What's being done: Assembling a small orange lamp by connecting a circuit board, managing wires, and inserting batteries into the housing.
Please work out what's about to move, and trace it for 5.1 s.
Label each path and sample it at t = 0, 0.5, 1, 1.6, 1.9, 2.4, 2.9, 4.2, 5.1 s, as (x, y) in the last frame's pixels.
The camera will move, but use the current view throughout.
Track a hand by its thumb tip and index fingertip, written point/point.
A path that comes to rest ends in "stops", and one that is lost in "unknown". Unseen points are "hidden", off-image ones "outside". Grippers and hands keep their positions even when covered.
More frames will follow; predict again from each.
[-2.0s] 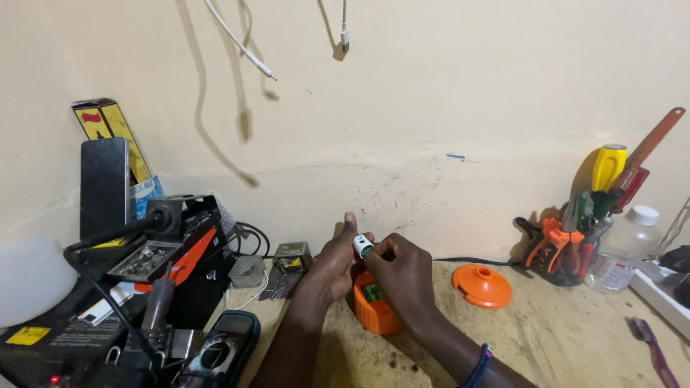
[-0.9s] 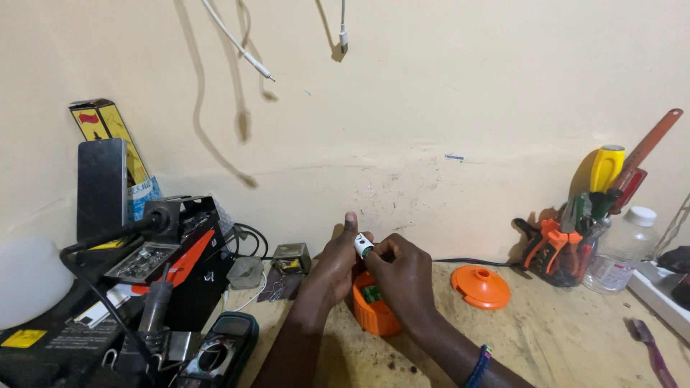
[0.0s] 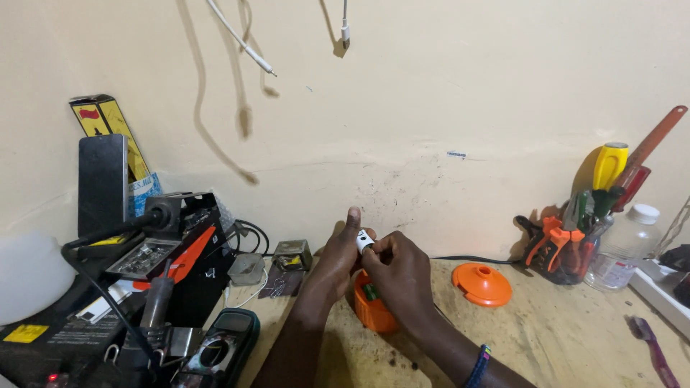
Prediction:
left hand: (353, 204)/(374, 237) (342, 206)/(373, 235) (345, 207)/(377, 237) (333, 209)/(373, 240) (341, 209)/(375, 243) (343, 211)/(375, 243) (346, 209)/(381, 242) (350, 209)/(377, 235) (355, 219)/(379, 227)
right hand: (368, 251)/(372, 257) (373, 254)/(373, 258) (373, 255)/(374, 261) (366, 258)/(370, 238) (368, 259)/(373, 233) (368, 259)/(374, 236) (370, 259)/(376, 237) (364, 264)/(374, 230) (371, 257)/(377, 226)

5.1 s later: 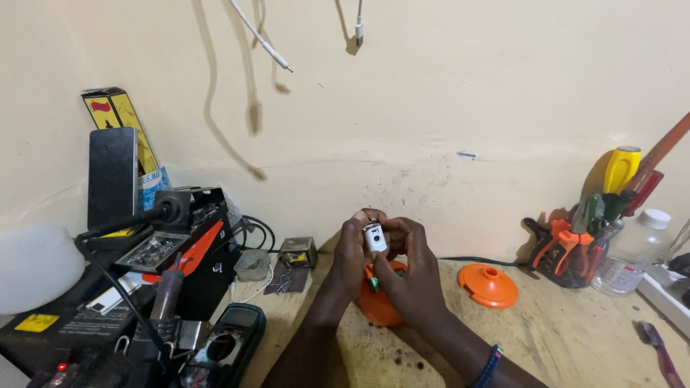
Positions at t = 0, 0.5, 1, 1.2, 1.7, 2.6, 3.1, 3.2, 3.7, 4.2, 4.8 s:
small white plastic casing with hook: (375, 238) (394, 227) (391, 229) (394, 231) (389, 229) (394, 230) stops
dark metal tweezers: (444, 308) (444, 308) (444, 308) (444, 308) (444, 308) (446, 199) (434, 215) stops
left hand: (362, 215)/(386, 223) (377, 220)/(384, 218) (391, 229)/(390, 217) (395, 229)/(394, 217) (381, 220)/(389, 218) (391, 231)/(394, 220) stops
right hand: (378, 253)/(384, 222) (391, 237)/(399, 216) (396, 233)/(393, 221) (398, 236)/(397, 226) (426, 261)/(431, 261) (422, 221)/(433, 198) (406, 228)/(409, 221) stops

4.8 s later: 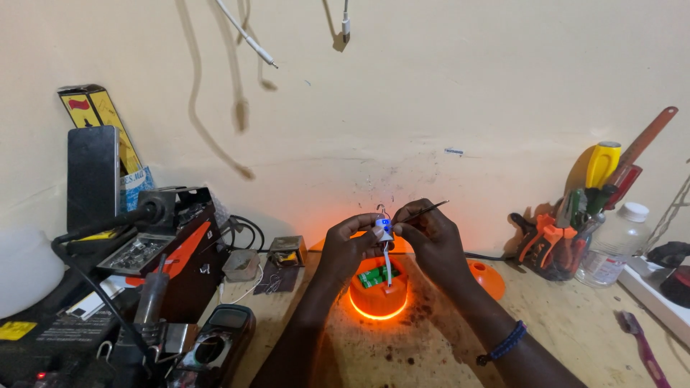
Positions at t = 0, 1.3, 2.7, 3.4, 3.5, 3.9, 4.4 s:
orange conical lamp lid: (487, 280) (487, 280) (487, 280) (487, 280) (487, 280) (487, 280) (489, 264)
dark metal tweezers: (422, 212) (420, 214) (420, 215) (425, 207) (417, 221) (410, 262) (424, 283)
left hand: (383, 226)/(383, 217) (382, 227)/(383, 217) (384, 229)/(384, 214) (375, 224)/(379, 214) (374, 221)/(377, 214) (374, 216)/(379, 215) (372, 215)/(370, 218)
right hand: (393, 225)/(394, 220) (393, 226)/(396, 222) (395, 226)/(396, 222) (408, 238)/(411, 230) (413, 251)/(419, 247) (420, 279)/(426, 274) (474, 269)/(476, 259)

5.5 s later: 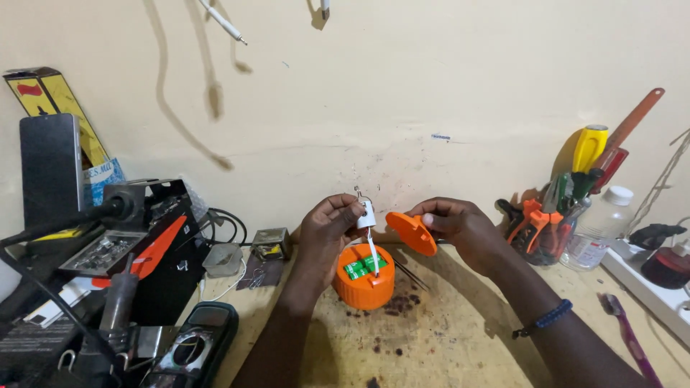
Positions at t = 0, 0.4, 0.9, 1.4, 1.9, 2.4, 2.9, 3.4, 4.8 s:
small white plastic casing with hook: (365, 213) (364, 213) (365, 215) (370, 218) (372, 218) (370, 217) (369, 215) (368, 216) (390, 224)
orange conical lamp lid: (411, 233) (411, 234) (413, 233) (412, 232) (414, 230) (425, 219) (429, 222) (427, 223) (416, 204)
left hand: (363, 204)/(357, 201) (361, 204)/(358, 202) (361, 204)/(358, 203) (370, 213)/(363, 203) (376, 221)/(366, 203) (375, 217)/(367, 204) (371, 213)/(367, 204) (371, 213)/(365, 206) (397, 245)/(388, 206)
right hand: (421, 218)/(410, 213) (418, 219)/(405, 213) (421, 217)/(406, 212) (421, 217)/(407, 212) (423, 215)/(410, 210) (440, 216)/(420, 198) (441, 218)/(419, 195) (442, 218)/(420, 198) (434, 188)/(412, 183)

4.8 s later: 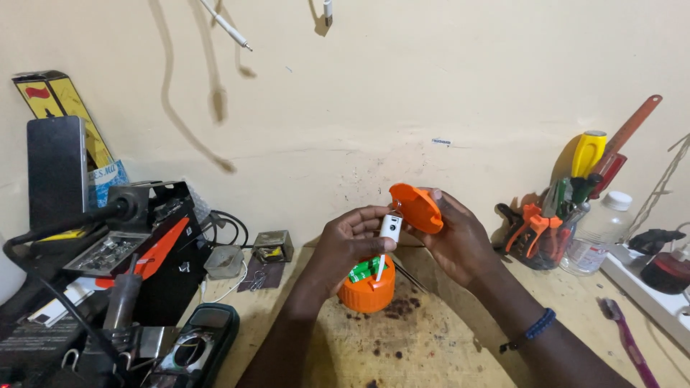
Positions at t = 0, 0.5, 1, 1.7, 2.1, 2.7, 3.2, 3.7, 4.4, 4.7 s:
small white plastic casing with hook: (390, 228) (385, 225) (366, 217) (345, 220) (355, 229) (346, 227) (316, 221) (323, 266) stops
orange conical lamp lid: (416, 208) (427, 212) (446, 269) (453, 274) stops
small green circuit board with white lead: hidden hidden hidden hidden hidden hidden (344, 235) (315, 282) stops
left hand: (397, 249)/(388, 210) (392, 245)/(384, 210) (374, 232)/(369, 203) (364, 220)/(351, 211) (352, 202)/(361, 212) (330, 195)/(356, 212) (307, 195)/(324, 204) (344, 243)/(339, 245) (326, 244)/(330, 243) (327, 241)/(332, 243)
right hand: (434, 192)/(412, 188) (437, 190)/(419, 191) (436, 256)/(432, 246) (359, 236)/(359, 242) (356, 238)/(355, 246) (352, 242)/(355, 254) (352, 248)/(353, 253) (456, 260)/(451, 253) (457, 274)/(448, 256) (454, 274)/(446, 255)

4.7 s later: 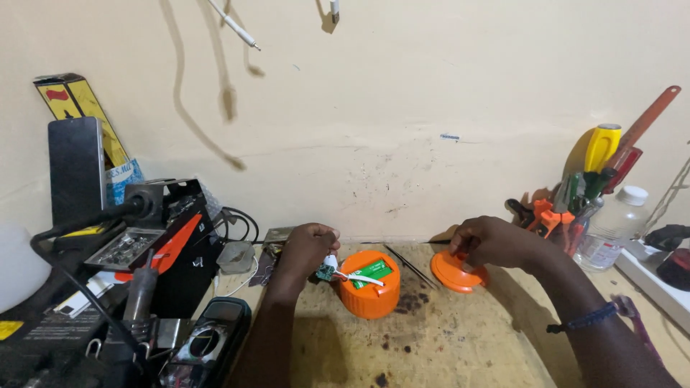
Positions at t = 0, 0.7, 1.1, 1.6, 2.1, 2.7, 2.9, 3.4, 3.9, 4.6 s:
orange ribbed lamp housing with green batteries: (369, 285) (369, 285) (369, 285) (384, 278) (379, 281) (377, 285) (377, 285) (377, 282) (392, 257) (394, 250)
orange conical lamp lid: (459, 271) (459, 271) (458, 269) (456, 267) (410, 240) (383, 245) (376, 256) (379, 259) (383, 240) (383, 234)
small green circuit board with white lead: (325, 273) (330, 252) (340, 244) (354, 233) (348, 238) (367, 232) (367, 227) (349, 252) (338, 250) (332, 256)
left hand: (337, 236)/(341, 237) (339, 229)/(340, 236) (382, 248)/(384, 233) (401, 277)/(400, 247) (392, 273)/(393, 238) (392, 252)/(392, 237) (391, 253)/(390, 236) (392, 291)/(392, 236) (387, 273)/(380, 221) (391, 276)/(384, 212)
right hand: (463, 269)/(455, 250) (377, 272)/(376, 275) (400, 257)/(393, 257) (466, 265)/(453, 247) (422, 246)/(417, 227) (389, 250)/(385, 225) (389, 254)/(377, 232) (380, 316)/(380, 236) (387, 281)/(399, 221) (388, 282)/(395, 218)

